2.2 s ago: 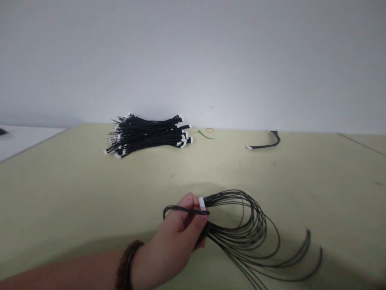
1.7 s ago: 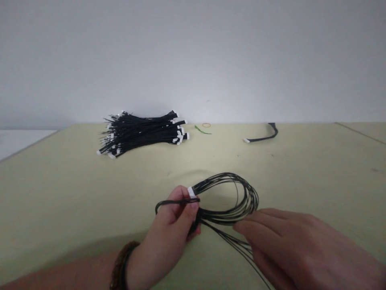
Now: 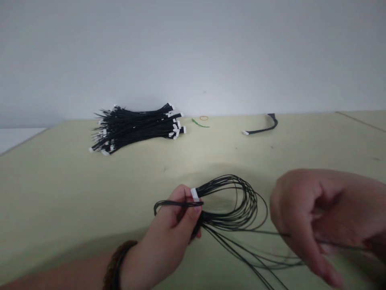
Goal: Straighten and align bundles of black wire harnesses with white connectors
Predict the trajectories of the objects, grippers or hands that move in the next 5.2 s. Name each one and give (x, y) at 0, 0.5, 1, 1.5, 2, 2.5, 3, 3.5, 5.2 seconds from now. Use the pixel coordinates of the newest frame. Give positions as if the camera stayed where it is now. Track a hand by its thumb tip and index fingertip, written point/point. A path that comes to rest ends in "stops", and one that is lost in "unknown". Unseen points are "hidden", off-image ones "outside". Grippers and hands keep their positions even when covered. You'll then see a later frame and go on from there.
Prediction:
black wire harness with white connectors: (222, 212) (225, 218) (225, 222) (225, 222) (224, 226) (223, 213) (217, 206) (225, 215) (221, 210)
left hand: (203, 203)/(198, 212) (208, 205)/(201, 217) (213, 218)/(206, 229) (214, 220)/(206, 228) (217, 223)/(208, 237) (204, 201)/(199, 209) (208, 206)/(201, 215) (205, 203)/(199, 214) (201, 198)/(198, 204)
right hand: (285, 210)/(299, 275) (254, 185)/(252, 200) (246, 223)/(237, 225) (268, 251)/(243, 249) (242, 234)/(226, 235) unknown

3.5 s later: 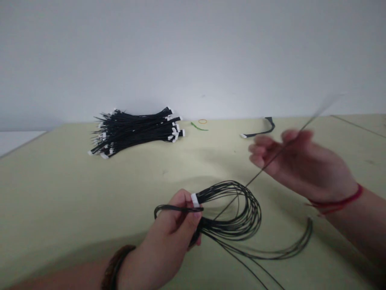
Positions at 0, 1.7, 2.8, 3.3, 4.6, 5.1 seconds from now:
black wire harness with white connectors: (223, 220) (220, 214) (220, 214) (218, 226) (220, 230) (218, 223)
left hand: (204, 208)/(198, 218) (200, 202)/(197, 208) (198, 205)/(197, 211) (203, 222)/(202, 233) (205, 224)/(202, 240) (203, 213)/(199, 222)
right hand: (285, 139)/(269, 172) (262, 240)/(268, 258) (331, 135)/(314, 192) (238, 230)/(230, 228) (241, 237)/(229, 243) (247, 230)/(244, 237)

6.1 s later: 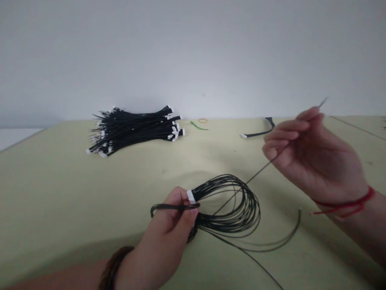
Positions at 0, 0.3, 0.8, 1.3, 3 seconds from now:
black wire harness with white connectors: (222, 214) (220, 224) (221, 225) (220, 225) (210, 200)
left hand: (198, 205)/(195, 213) (201, 217)/(201, 230) (203, 224)/(201, 239) (202, 220)/(201, 235) (187, 194)/(188, 196)
right hand: (291, 127)/(298, 125) (240, 226)/(247, 236) (243, 229)/(235, 233) (236, 228)/(243, 243) unknown

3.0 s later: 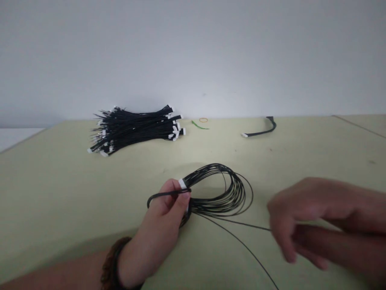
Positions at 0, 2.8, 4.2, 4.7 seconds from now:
black wire harness with white connectors: (211, 197) (217, 208) (233, 232) hidden
left hand: (188, 192)/(189, 194) (193, 202)/(192, 213) (207, 218)/(207, 231) (328, 218)/(288, 124)

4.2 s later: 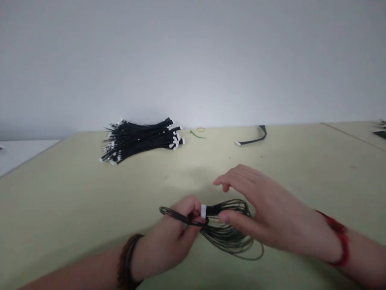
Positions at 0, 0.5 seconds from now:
black wire harness with white connectors: (222, 226) (280, 161)
left hand: (202, 215)/(202, 226) (269, 206)/(245, 147)

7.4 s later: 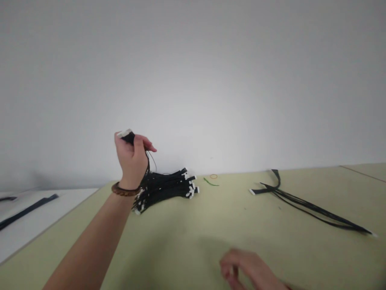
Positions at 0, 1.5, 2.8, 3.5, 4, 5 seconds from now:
black wire harness with white connectors: (138, 151) (225, 167) (234, 195) (226, 221) (235, 221) (214, 213)
left hand: (138, 133)/(138, 132) (189, 167)/(182, 174) (226, 192)/(226, 188) (228, 186)/(226, 202) (226, 185)/(228, 201) (211, 165)/(214, 176)
right hand: (226, 271)/(221, 263) (322, 169)/(310, 157) (250, 201)/(254, 206) (228, 221)/(225, 193) (230, 206)/(231, 204) (212, 211)/(205, 221)

